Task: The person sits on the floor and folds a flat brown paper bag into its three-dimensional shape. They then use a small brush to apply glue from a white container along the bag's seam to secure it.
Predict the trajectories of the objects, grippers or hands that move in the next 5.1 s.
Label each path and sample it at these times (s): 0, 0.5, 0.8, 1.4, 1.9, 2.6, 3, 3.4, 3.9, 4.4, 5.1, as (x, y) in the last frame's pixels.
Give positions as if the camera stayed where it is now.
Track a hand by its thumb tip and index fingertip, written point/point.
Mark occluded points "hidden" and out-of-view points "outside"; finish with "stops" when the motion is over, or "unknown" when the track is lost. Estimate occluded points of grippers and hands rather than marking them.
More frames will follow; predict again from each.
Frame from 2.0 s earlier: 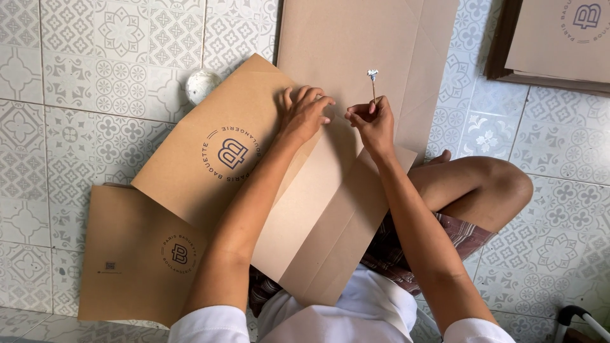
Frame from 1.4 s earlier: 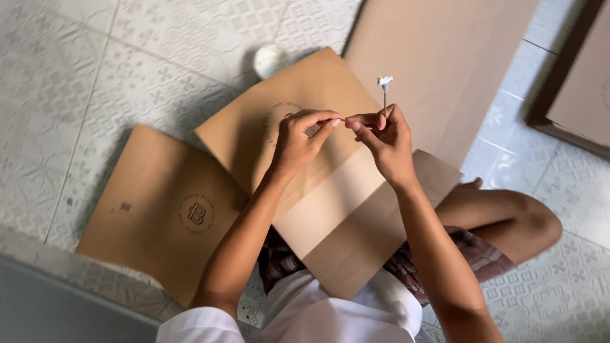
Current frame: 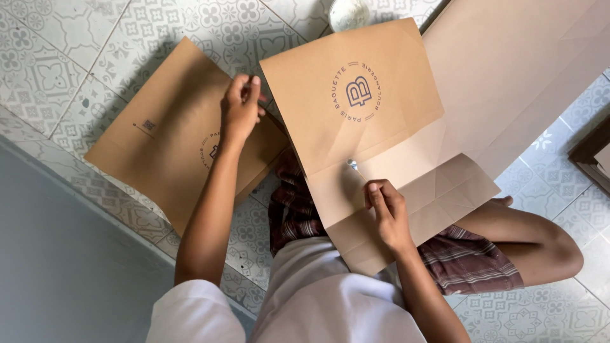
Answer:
brown paper bag sheet with logo: (370, 143) (369, 144) (369, 147) (368, 149) (365, 150) (304, 157) (305, 158) (307, 156) (344, 146) stops
small glue brush: (360, 175) (337, 196) (326, 199) (326, 196) (358, 184) (421, 169) (412, 166) (414, 162) (387, 169) (369, 165) (353, 173)
left hand: (257, 78)/(259, 84) (311, 171)/(311, 167) (310, 174)/(312, 170) (310, 174)/(312, 170) (308, 170)/(309, 165) (223, 164)/(222, 161) (226, 166)/(226, 158) (228, 168)/(228, 158) (271, 164)/(272, 158) (273, 164)/(275, 159) (275, 166)/(277, 163)
right hand: (374, 185)/(362, 196) (348, 204)/(354, 220) (336, 207)/(345, 222) (336, 208)/(341, 216) (367, 198)/(362, 199) (428, 181)/(417, 181) (418, 179)/(411, 179) (421, 177)/(414, 175) (398, 185)/(392, 182) (377, 181)/(371, 177) (359, 190)/(356, 185)

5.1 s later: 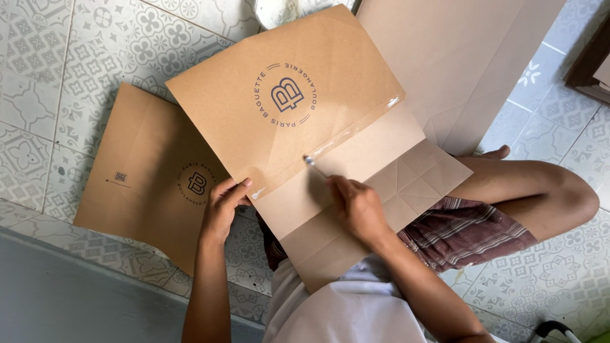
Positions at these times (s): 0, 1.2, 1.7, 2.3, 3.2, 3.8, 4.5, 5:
brown paper bag sheet with logo: (317, 143) (316, 145) (319, 145) (332, 132) stops
small glue brush: (320, 171) (348, 156) (360, 144) (324, 176) (315, 182) (327, 173) (309, 190) (312, 190)
left hand: (245, 184)/(249, 179) (244, 184)/(246, 178) (247, 184)/(250, 179) (266, 180)/(271, 175) (273, 177)/(275, 170) (274, 178)/(276, 172) (278, 177)/(281, 172) (279, 183)/(282, 179)
right hand: (331, 187)/(327, 183) (359, 173)/(354, 168) (373, 162)/(367, 159) (337, 190)/(333, 189) (330, 195)/(325, 192) (339, 190)/(336, 190) (322, 205)/(319, 204) (329, 203)/(324, 203)

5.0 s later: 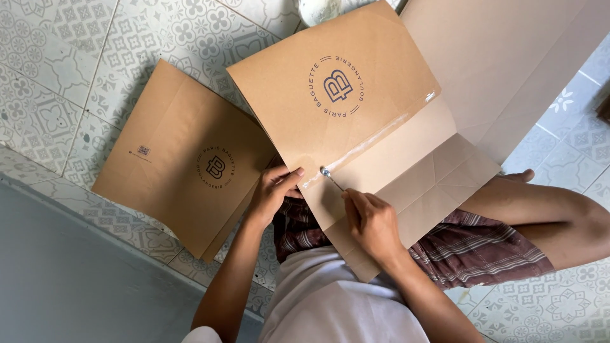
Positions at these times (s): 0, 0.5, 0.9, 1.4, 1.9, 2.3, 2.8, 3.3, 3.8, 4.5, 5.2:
small glue brush: (335, 184) (319, 199) (330, 190) (319, 195) (301, 206) (320, 197) (302, 206) (317, 196) (312, 200) (306, 202) (307, 206)
left hand: (300, 175)/(302, 171) (301, 172)/(307, 173) (298, 166)/(301, 165) (294, 162)/(297, 164) stops
right hand: (350, 199)/(345, 199) (332, 212)/(329, 213) (344, 203)/(342, 204) (331, 210)/(329, 210) (315, 219)/(312, 221) (329, 213)/(326, 212) (314, 221)/(311, 220) (329, 213)/(323, 211) (324, 215)/(320, 214) (316, 216)/(315, 215) (316, 220)/(316, 220)

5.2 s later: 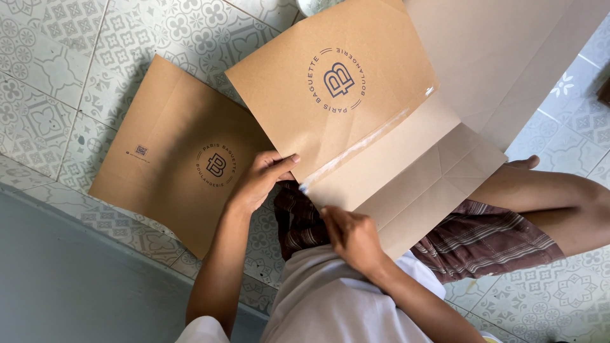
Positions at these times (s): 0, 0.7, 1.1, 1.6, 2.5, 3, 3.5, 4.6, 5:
brown paper bag sheet with logo: (364, 129) (361, 130) (353, 131) (340, 133) (309, 147) (308, 147) (307, 146) (314, 144) (312, 146)
small glue brush: (314, 201) (328, 186) (358, 160) (347, 158) (370, 148) (419, 123) (390, 135) (387, 138) (367, 146)
left hand: (293, 160)/(297, 161) (289, 162)/(293, 161) (279, 161)/(282, 160) (256, 160)/(262, 157) (215, 172)/(221, 171) (218, 169)/(223, 167) (218, 170)/(223, 166) (229, 166)/(234, 164) (224, 170)/(228, 168)
right hand: (323, 215)/(323, 215) (341, 201)/(337, 200) (369, 181)/(365, 176) (358, 176)/(353, 174) (381, 162)/(376, 159) (427, 142)/(420, 139) (402, 149)/(397, 149) (394, 156)/(388, 153) (379, 163)/(375, 159)

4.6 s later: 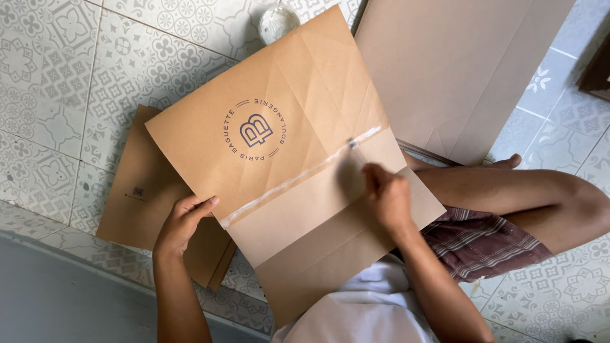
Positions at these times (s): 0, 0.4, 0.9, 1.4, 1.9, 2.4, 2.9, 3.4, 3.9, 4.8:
brown paper bag sheet with logo: (295, 169) (295, 169) (297, 168) (301, 167) (301, 166) (306, 164) (310, 161) (317, 155) (315, 157) (308, 160)
small glue brush: (360, 157) (340, 168) (364, 156) (334, 173) (342, 170) (302, 198) (344, 167) (327, 182) (294, 210) (330, 176)
left hand: (214, 200)/(219, 197) (212, 203)/(217, 200) (218, 201)/(224, 195) (222, 204)/(228, 198) (226, 205)/(231, 200) (229, 212)/(233, 206) (235, 210)/(239, 205) (248, 208)/(253, 210) (244, 209)/(249, 210) (232, 210)/(236, 207)
right hand: (369, 175)/(363, 172) (354, 184)/(350, 180) (371, 174)/(370, 171) (349, 192)/(349, 193) (354, 187)/(352, 189) (318, 216)/(313, 208) (358, 181)/(356, 187) (339, 198)/(338, 198) (313, 222)/(308, 217) (343, 193)/(341, 191)

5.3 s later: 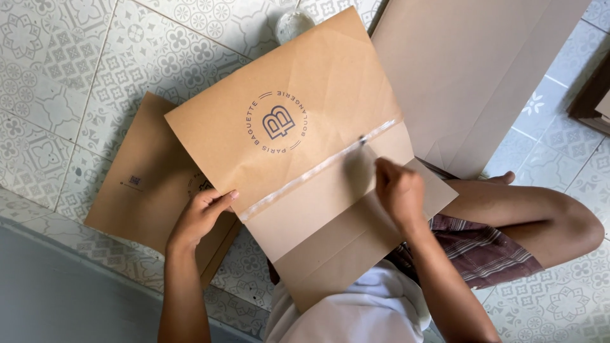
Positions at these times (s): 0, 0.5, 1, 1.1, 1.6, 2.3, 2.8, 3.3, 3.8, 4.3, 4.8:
brown paper bag sheet with logo: (311, 161) (299, 172) (278, 180) (278, 180) (277, 181) (283, 180) stops
small glue brush: (372, 152) (390, 147) (366, 163) (384, 156) (377, 158) (379, 157) (386, 152) (372, 156) (389, 150) (375, 153) (382, 150)
left hand: (229, 198)/(234, 197) (215, 199)/(221, 203) (197, 200)/(189, 218) (196, 203)/(195, 218) (188, 210)/(190, 212) (204, 200)/(179, 216) (205, 200)/(175, 214) (202, 202)/(186, 220) (192, 209)/(195, 211) (207, 200)/(180, 215) (207, 202)/(173, 214)
right hand: (383, 167)/(381, 177) (400, 161)/(398, 160) (379, 176)/(379, 182) (396, 168)/(401, 185) (388, 172)/(385, 168) (385, 171)/(385, 161) (398, 166)/(402, 182) (388, 183)/(386, 187) (398, 168)/(393, 167) (389, 166)/(385, 172) (391, 162)/(387, 156)

